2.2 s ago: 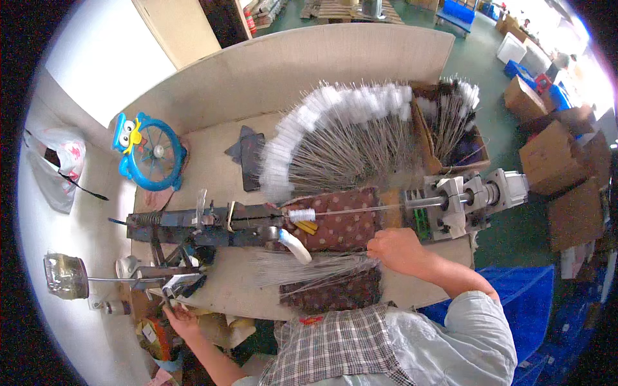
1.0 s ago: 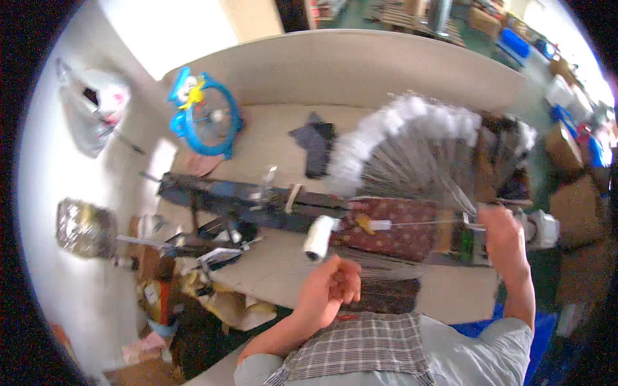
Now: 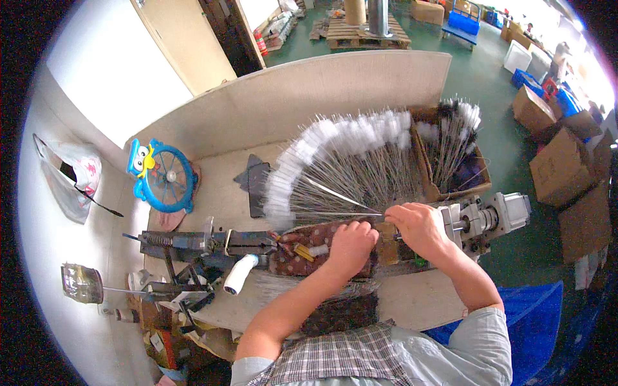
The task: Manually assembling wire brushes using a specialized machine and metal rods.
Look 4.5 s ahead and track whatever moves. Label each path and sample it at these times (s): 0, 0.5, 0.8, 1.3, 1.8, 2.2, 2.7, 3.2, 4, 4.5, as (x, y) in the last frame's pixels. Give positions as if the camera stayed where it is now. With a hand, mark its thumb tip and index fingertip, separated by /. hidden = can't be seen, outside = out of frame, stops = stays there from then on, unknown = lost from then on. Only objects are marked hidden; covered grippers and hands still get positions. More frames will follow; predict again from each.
white lever handle: (239, 274) (239, 274) (241, 277) (281, 274) stops
small yellow tool: (304, 253) (304, 253) (304, 253) (304, 253) (304, 253) (323, 262) (330, 234) (340, 242) (309, 245) hidden
wire brush stem: (348, 200) (321, 253) (349, 242) (354, 239) (345, 233) (345, 233) (345, 233) (340, 236) (332, 235) (340, 240)
white bristle tuft: hidden hidden hidden hidden hidden (208, 288) (208, 291) (317, 248) (280, 248) (284, 245)
left hand: (369, 240)/(366, 241) (322, 272)/(318, 265) (244, 275)/(259, 274) (291, 262)/(295, 261) (298, 267)/(292, 268) (213, 285)/(223, 285) (223, 291)/(224, 291) (322, 246)/(327, 246) (291, 247)/(307, 251) (290, 247)/(297, 241)
right hand: (392, 220)/(392, 215) (327, 256)/(326, 250) (284, 249)/(286, 247) (291, 245)/(290, 243) (312, 256)/(311, 248) (327, 267)/(327, 260) (336, 240)/(333, 230) (350, 245)/(347, 233) (302, 243)/(303, 237) (302, 252)/(297, 234)

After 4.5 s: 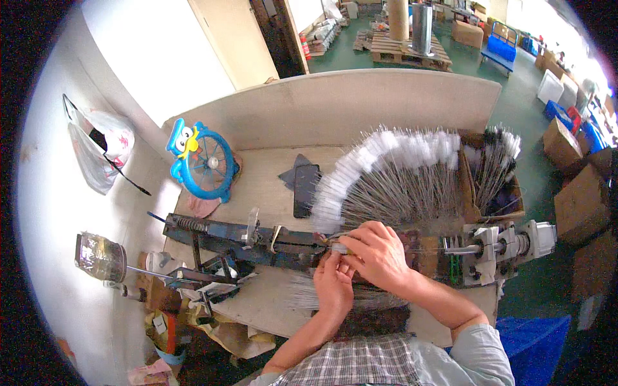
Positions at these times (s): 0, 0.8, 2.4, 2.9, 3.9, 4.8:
white bristle tuft: (339, 248) (327, 253) (335, 253) (352, 250) stops
left hand: (333, 251)/(339, 246) (335, 255)/(337, 251) (312, 255)/(334, 248) (319, 272)/(328, 262) (290, 287)/(296, 283) (378, 291)/(386, 298)
right hand: (348, 257)/(346, 239) (349, 260)/(341, 247) (372, 259)/(372, 250) (388, 279)/(383, 270) (425, 316)/(419, 313) (513, 268)/(510, 260)

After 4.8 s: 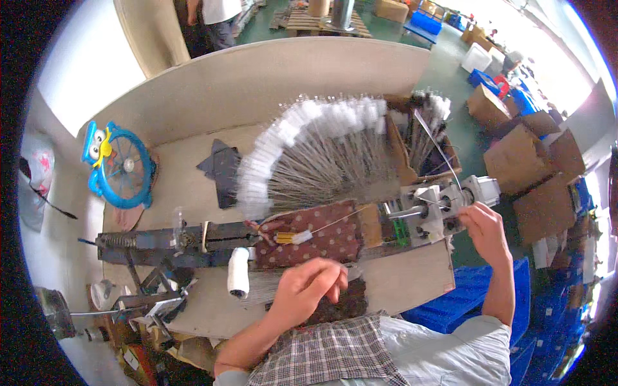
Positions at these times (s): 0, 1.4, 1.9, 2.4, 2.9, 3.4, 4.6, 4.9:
white lever handle: (238, 272) (280, 266) (272, 260) stops
small yellow tool: (286, 237) hidden (280, 240) (290, 254) (310, 236) (320, 228) hidden hidden
wire brush stem: (444, 157) (332, 222) (317, 227) (317, 227) (317, 227) (317, 227) (323, 226) (326, 226)
white bristle tuft: hidden hidden hidden (185, 292) (221, 282) (316, 230) (279, 232) (280, 233)
left hand: (334, 270)/(343, 276) (273, 253)/(275, 265) (280, 260)/(274, 260) (186, 291)/(194, 290) (232, 287)/(235, 284) (317, 234)/(321, 232) (267, 239)/(274, 235) (274, 240)/(274, 233)
right hand: (467, 225)/(462, 217) (273, 235)/(272, 233) (297, 255)/(293, 249) (299, 260)/(293, 252) (324, 238)/(314, 227) (338, 229)/(332, 221) (290, 242)/(283, 223) (298, 244)/(287, 231)

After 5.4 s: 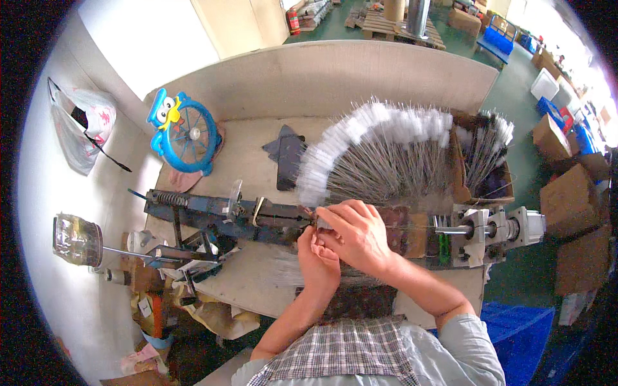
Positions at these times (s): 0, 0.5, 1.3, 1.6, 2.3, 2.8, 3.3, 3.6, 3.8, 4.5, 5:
white lever handle: (315, 249) (315, 249) (315, 249) (315, 249) (315, 249) (323, 243) (284, 249) (284, 249) (284, 249) (284, 251) (327, 250)
wire brush stem: (372, 226) (368, 226) (376, 227) (388, 230) (388, 230) (388, 230) (388, 230) (382, 241) (364, 184) hidden hidden
wire brush stem: hidden hidden hidden hidden hidden hidden (440, 177) (388, 176) (405, 207) (379, 228) (381, 223)
white bristle tuft: (323, 224) (322, 223) (335, 225) (339, 223) (339, 223) (339, 223) (339, 223) (350, 249) hidden hidden hidden
left hand: (309, 226)/(321, 224) (324, 226)/(326, 222) (295, 230)/(326, 221) (309, 249)/(319, 237) (190, 287)/(200, 285) (342, 240)/(348, 244) (368, 276)/(375, 284) (411, 231)/(412, 224) (391, 203)/(391, 197) (270, 252)/(282, 247) (320, 243)/(320, 244)
right hand: (326, 237)/(322, 214) (341, 234)/(338, 220) (366, 239)/(361, 231) (377, 260)/(374, 256) (401, 272)/(393, 264) (391, 270)/(387, 263) (479, 205)/(475, 192) (438, 214)/(432, 200) (427, 215)/(423, 207) (316, 225)/(317, 222) (341, 228)/(340, 223)

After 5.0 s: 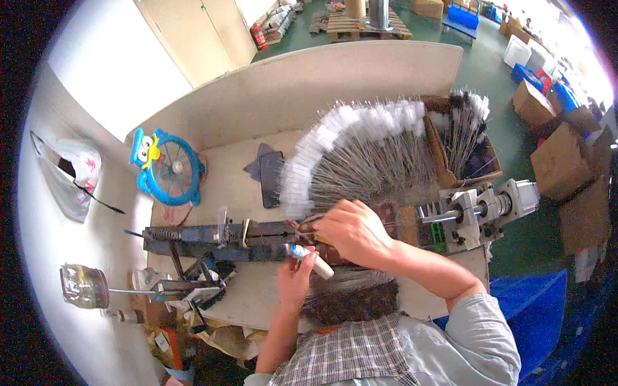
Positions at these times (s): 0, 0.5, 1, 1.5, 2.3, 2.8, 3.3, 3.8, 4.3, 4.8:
small yellow tool: (322, 237) (327, 248) (332, 256) (344, 223) (322, 221) (329, 231) hidden hidden hidden hidden
white bristle tuft: hidden hidden (225, 284) (326, 249) (312, 233) stops
left hand: (313, 254)/(314, 255) (310, 263)/(301, 263) (224, 287)/(231, 288) (325, 255)/(332, 255) (311, 238)/(318, 240) (299, 237)/(321, 234) (312, 241)/(314, 237) (307, 242)/(313, 238) (299, 244)/(308, 236) (310, 239)/(313, 236)
right hand: (328, 237)/(325, 232) (329, 253)/(326, 247) (344, 257)/(335, 250) (356, 223)/(352, 213) (335, 226)/(333, 218) (323, 237)/(323, 227) (324, 246)/(318, 231) (323, 244)/(314, 231) (313, 245)/(308, 227) (327, 244)/(319, 228)

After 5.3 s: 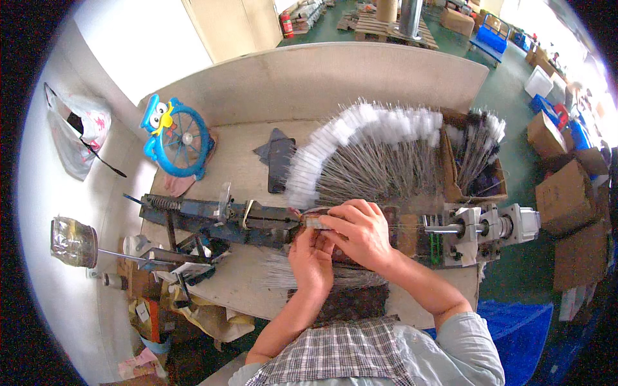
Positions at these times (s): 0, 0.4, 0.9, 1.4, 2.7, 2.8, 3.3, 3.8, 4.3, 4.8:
white lever handle: (303, 247) (303, 247) (303, 247) (303, 247) (270, 246) (302, 252) (302, 252) (302, 252) (244, 247) (310, 253)
wire brush stem: (362, 226) (361, 226) (356, 230) (376, 227) (376, 227) (376, 227) (349, 234) hidden hidden hidden
wire brush stem: hidden hidden hidden hidden hidden (380, 268) (391, 177) (353, 229) (369, 228) (369, 229)
white bristle tuft: (314, 222) (314, 223) (318, 227) (340, 232) (340, 232) (340, 232) (335, 238) hidden hidden hidden
left hand: (306, 229)/(312, 224) (316, 229)/(314, 223) (283, 233)/(313, 222) (286, 262)/(293, 250) (263, 240)/(284, 247) (268, 261)/(291, 268) (378, 229)/(378, 224) (348, 238)/(344, 228) (239, 241)/(267, 251) (315, 247)/(315, 242)
right hand: (330, 235)/(327, 220) (332, 235)/(328, 221) (353, 239)/(349, 231) (364, 275)/(362, 270) (407, 278)/(402, 268) (419, 278)/(416, 270) (435, 220)/(429, 208) (364, 231)/(364, 224) (305, 226)/(308, 223) (331, 237)/(323, 226)

